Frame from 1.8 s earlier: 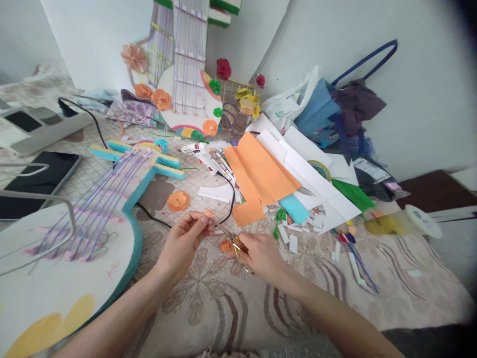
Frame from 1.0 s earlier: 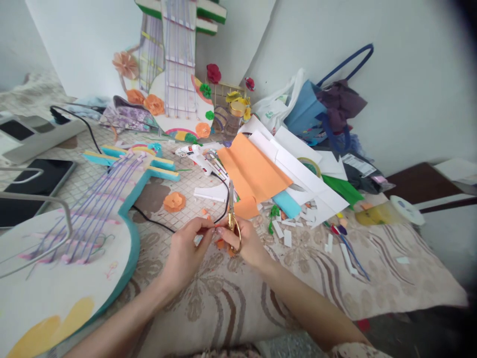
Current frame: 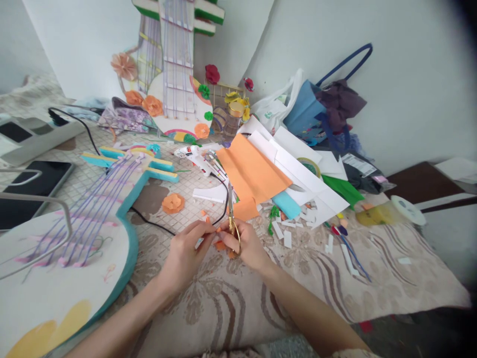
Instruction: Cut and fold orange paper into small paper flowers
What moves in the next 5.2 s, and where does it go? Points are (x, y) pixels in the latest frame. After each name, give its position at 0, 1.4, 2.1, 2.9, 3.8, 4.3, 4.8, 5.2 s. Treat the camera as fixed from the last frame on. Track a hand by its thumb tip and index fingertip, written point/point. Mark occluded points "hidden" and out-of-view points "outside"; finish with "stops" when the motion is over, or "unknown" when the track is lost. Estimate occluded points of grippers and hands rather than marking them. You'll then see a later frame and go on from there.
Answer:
gold-handled scissors: (232, 220) (230, 220) (238, 209) stops
right hand: (219, 235)/(220, 233) (222, 240)/(221, 238) (241, 220)/(242, 217) (223, 234)/(223, 235) (224, 234)/(225, 238) (223, 238)/(223, 244) (222, 237)/(220, 242) (221, 234)/(222, 241)

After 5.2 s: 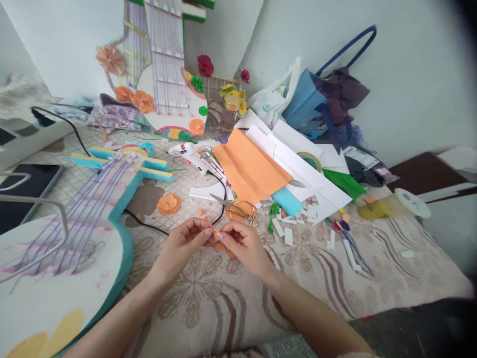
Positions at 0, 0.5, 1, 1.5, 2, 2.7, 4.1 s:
small folded orange paper flower piece: (216, 235) (214, 237) (215, 231) (216, 233) (204, 231) (165, 204) (168, 205)
left hand: (214, 230)/(212, 230) (214, 229)/(211, 233) (217, 234)/(212, 235) (212, 233)/(208, 226) (201, 234)/(200, 239) (170, 266)/(181, 261) unknown
right hand: (219, 235)/(220, 243) (217, 237)/(220, 246) (218, 237)/(220, 243) (219, 233)/(220, 233) (203, 232)/(207, 234) (169, 212)/(167, 216) (145, 245)/(147, 241)

